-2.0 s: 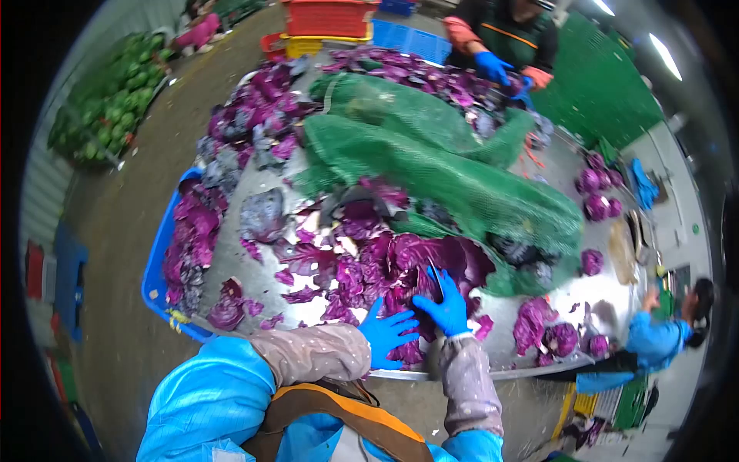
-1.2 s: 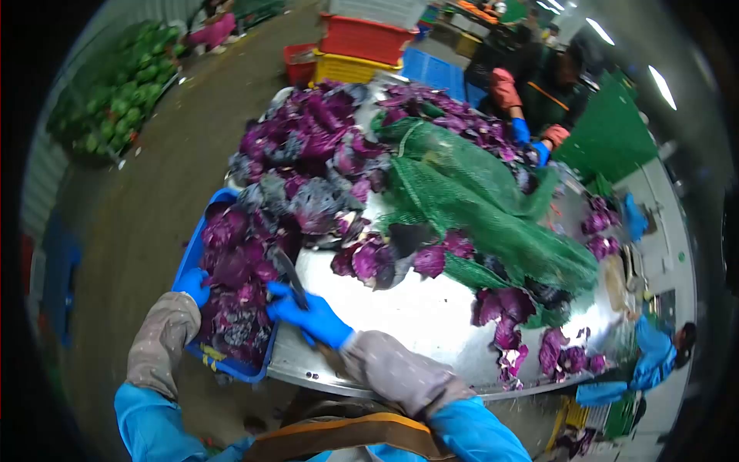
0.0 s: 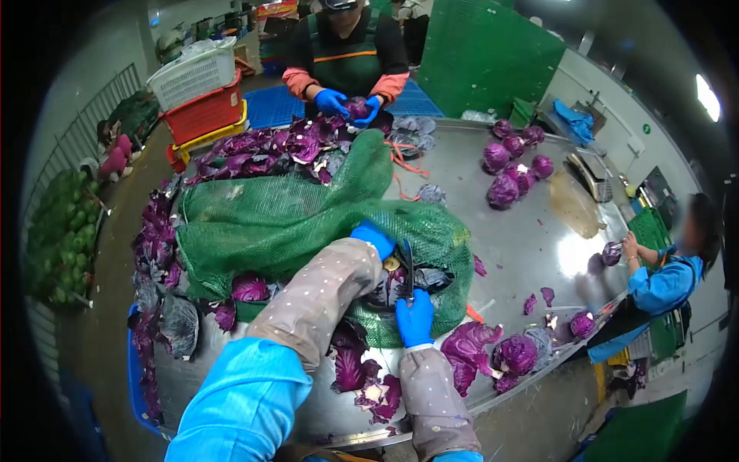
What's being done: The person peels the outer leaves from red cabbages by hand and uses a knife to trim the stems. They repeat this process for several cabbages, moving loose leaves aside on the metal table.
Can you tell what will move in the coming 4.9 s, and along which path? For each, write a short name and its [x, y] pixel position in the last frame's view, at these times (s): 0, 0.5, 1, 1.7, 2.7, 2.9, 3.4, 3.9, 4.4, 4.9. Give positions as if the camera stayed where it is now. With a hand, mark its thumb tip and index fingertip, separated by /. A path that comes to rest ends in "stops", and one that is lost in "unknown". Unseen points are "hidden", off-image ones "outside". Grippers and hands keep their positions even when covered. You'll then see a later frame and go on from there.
curved knife: [409, 275] [365, 334] [256, 398] [222, 404] [260, 412] [218, 399] [212, 400] [222, 411] [277, 386] [223, 414]
red cabbage: [390, 283] [331, 341] [205, 379] [202, 400] [202, 413] [195, 408] [210, 407] [213, 411] [206, 417] [215, 407]
green mesh sack: [329, 243] [306, 251] stops
left hand: [394, 242]/[393, 231] [312, 343]/[297, 320] [202, 391]/[197, 352] [209, 424]/[189, 375] [208, 437]/[191, 391] [196, 417]/[188, 379] [211, 413]/[204, 372] [220, 423]/[208, 374] [213, 428]/[200, 390] [219, 421]/[203, 375]
right hand: [399, 300]/[407, 292] [359, 355]/[354, 327] [231, 413]/[233, 389] [230, 427]/[229, 418] [255, 419]/[260, 412] [207, 420]/[217, 398] [217, 413]/[225, 394] [220, 414]/[229, 397] [262, 393]/[277, 389] [220, 427]/[230, 409]

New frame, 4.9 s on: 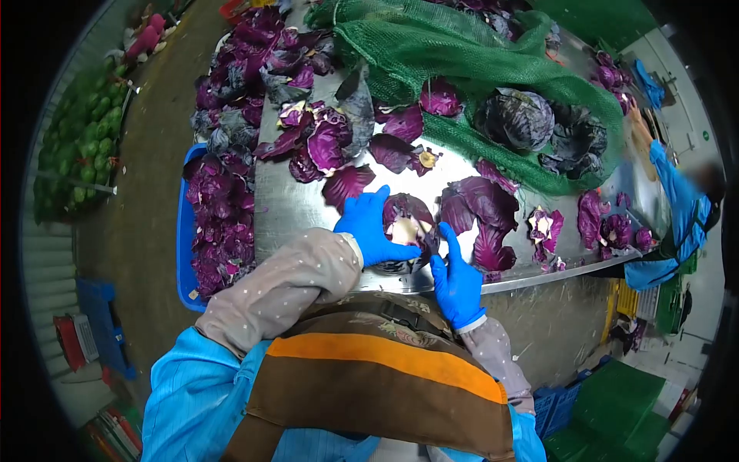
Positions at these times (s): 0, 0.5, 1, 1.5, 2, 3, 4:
curved knife: [439, 234] [440, 230] [460, 198] [437, 217] [430, 207] [459, 216] [438, 223]
red cabbage: [401, 233] [414, 235] [422, 238] [390, 235] [403, 233] [401, 235] [416, 235]
left hand: [408, 254]/[382, 189] [432, 263]/[393, 194] [433, 269]/[402, 198] [391, 254]/[369, 178] [417, 262]/[378, 192] [411, 265]/[375, 186] [430, 269]/[392, 197]
right hand: [430, 257]/[448, 226] [440, 240]/[453, 222] [453, 210]/[466, 205] [408, 253]/[428, 209] [437, 230]/[438, 215] [447, 216]/[461, 197] [440, 246]/[457, 226]

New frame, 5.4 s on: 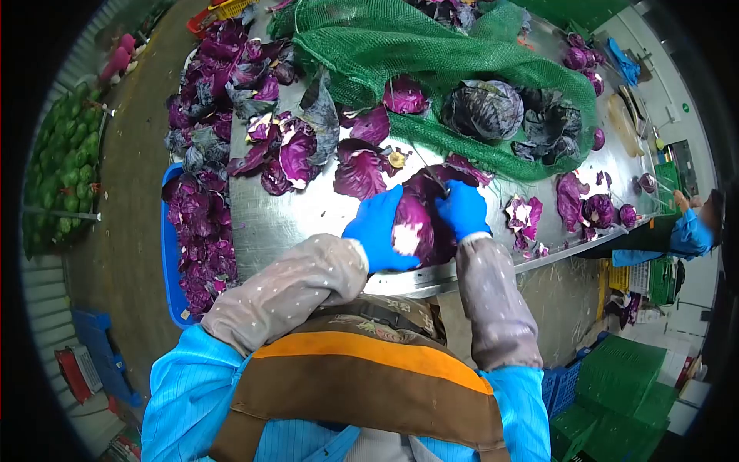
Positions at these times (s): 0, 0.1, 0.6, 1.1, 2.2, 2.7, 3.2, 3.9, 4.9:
curved knife: [439, 185] [444, 186] [419, 222] [401, 215] [396, 170] [397, 201] [398, 233] [426, 198] [432, 186]
red cabbage: [403, 230] [402, 236] [360, 229] [382, 218] [385, 214] [368, 241] [383, 224] [389, 221] [377, 251]
left hand: [412, 259]/[396, 188] [402, 266]/[394, 189] [372, 257]/[348, 237] [390, 244]/[363, 170] [394, 245]/[369, 168] [364, 284]/[358, 203] [390, 257]/[355, 191] [401, 263]/[363, 193] [377, 292]/[358, 218]
right hand: [437, 202]/[444, 194] [440, 196]/[447, 190] [386, 261]/[409, 215] [414, 236]/[433, 200] [403, 193]/[412, 177] [425, 177]/[436, 164] [406, 261]/[428, 225] [427, 223]/[442, 194] [414, 194]/[428, 182]

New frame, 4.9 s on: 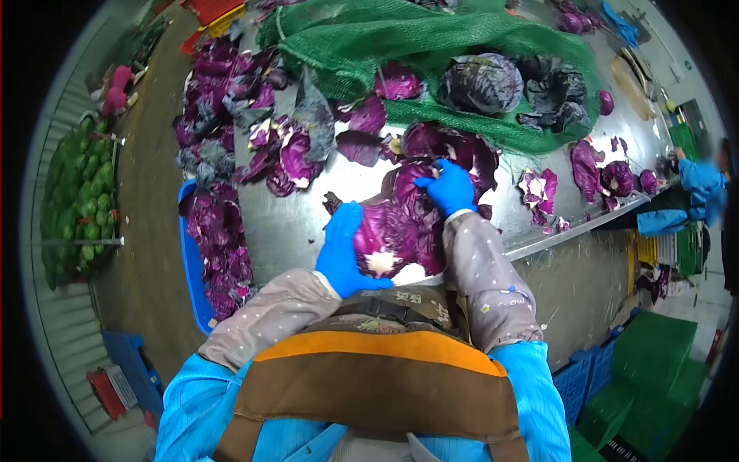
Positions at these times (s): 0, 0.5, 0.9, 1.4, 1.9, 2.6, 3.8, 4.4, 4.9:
curved knife: [436, 169] [422, 202] [410, 188] [391, 188] [455, 158] [423, 197] [416, 199] [388, 216] [401, 208]
red cabbage: [382, 239] [295, 288] [341, 251] [302, 237] [324, 246] [327, 255] [274, 257] [170, 296] [281, 247]
left hand: [387, 281]/[358, 208] [365, 296]/[333, 214] [396, 266]/[363, 184] [394, 252]/[352, 181] [368, 248]/[356, 194] [362, 270]/[342, 210] [270, 227]/[322, 207] [325, 230]/[348, 202] [367, 243]/[330, 183]
right hand: [419, 179]/[432, 165] [396, 222]/[405, 183] [391, 228]/[407, 198] [404, 214]/[407, 198] [453, 184]/[461, 176] [401, 230]/[408, 220] [423, 229]/[426, 215] [377, 248]/[376, 250] [412, 234]/[415, 217]

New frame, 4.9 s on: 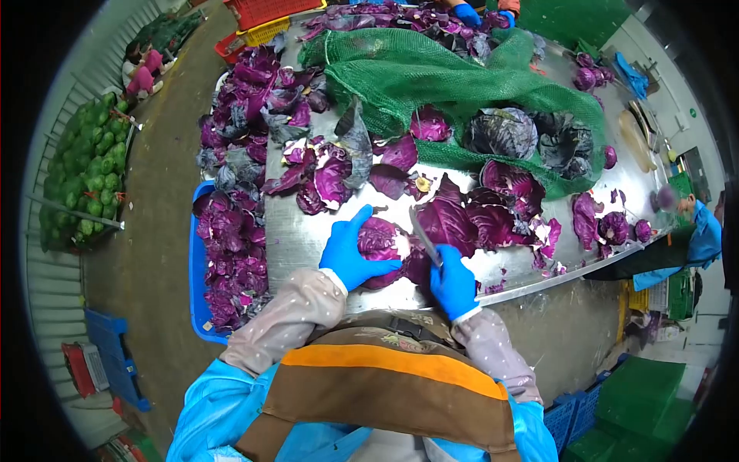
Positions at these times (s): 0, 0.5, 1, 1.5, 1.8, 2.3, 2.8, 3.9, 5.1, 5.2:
curved knife: [425, 240] [416, 254] [483, 255] [554, 284] [598, 228] hidden hidden hidden [457, 247] [457, 248]
red cabbage: [378, 251] [422, 235] [405, 240] [615, 231] [635, 193] [666, 134] [666, 134] [666, 134] hidden hidden
red cabbage: [502, 134] [502, 134] [502, 134] [502, 134] [502, 134] [502, 134] [492, 157] [438, 216] [428, 238] [429, 237]
bunch of peeled cabbage leaves: [483, 214] [483, 214] [483, 214] [483, 214] [512, 195] [443, 198] [308, 177] stops
left hand: [393, 267]/[365, 209] [411, 265]/[382, 213] [344, 210]/[382, 215] [531, 239]/[521, 215] [546, 238]/[548, 192] [495, 228]/[495, 202] [488, 129]/[476, 111] [460, 232]/[447, 184] [440, 268]/[416, 203] [443, 262]/[416, 199]
right hand: [431, 264]/[436, 249] [432, 281]/[434, 273] [465, 278]/[460, 267] [595, 253]/[581, 236] [627, 221]/[617, 223] [566, 151]/[564, 138] [529, 187]/[529, 164] [456, 205]/[456, 205] [460, 276]/[460, 263] [459, 276]/[460, 265]

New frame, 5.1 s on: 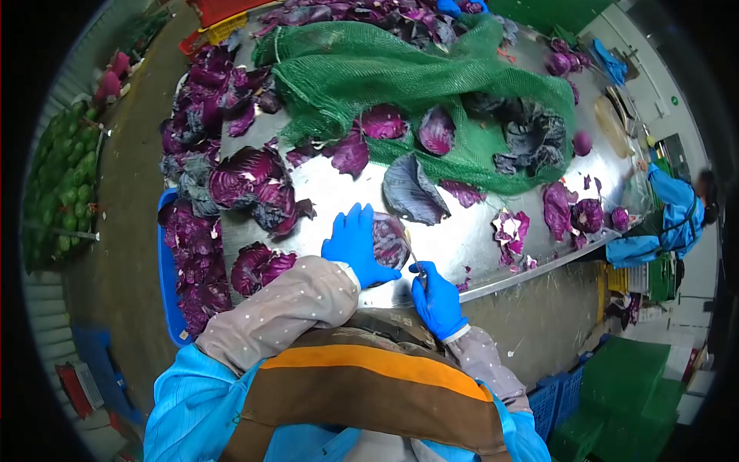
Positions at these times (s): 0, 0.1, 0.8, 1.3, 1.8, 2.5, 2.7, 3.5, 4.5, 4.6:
curved knife: [411, 252] [412, 253] [428, 243] [394, 263] [402, 254] hidden hidden [394, 246] [442, 216] [459, 205]
red cabbage: [382, 241] [384, 240] [347, 254] [358, 262] [380, 258] [379, 263] [347, 264] [368, 247] [366, 264] [358, 266]
left hand: [393, 275]/[365, 208] [396, 269]/[365, 204] [352, 287]/[329, 215] [348, 272]/[321, 216] [397, 292]/[360, 225] [391, 295]/[384, 236] [357, 294]/[322, 230] [379, 282]/[340, 221] [368, 303]/[348, 239] [360, 306]/[335, 245]
right hand: [415, 282]/[415, 269] [414, 282]/[415, 270] [417, 263]/[417, 263] [375, 278]/[391, 230] [404, 273]/[418, 246] [431, 252]/[445, 249] [456, 198]/[469, 195] [396, 265]/[410, 238] [424, 222]/[432, 216] [424, 206]/[432, 196]

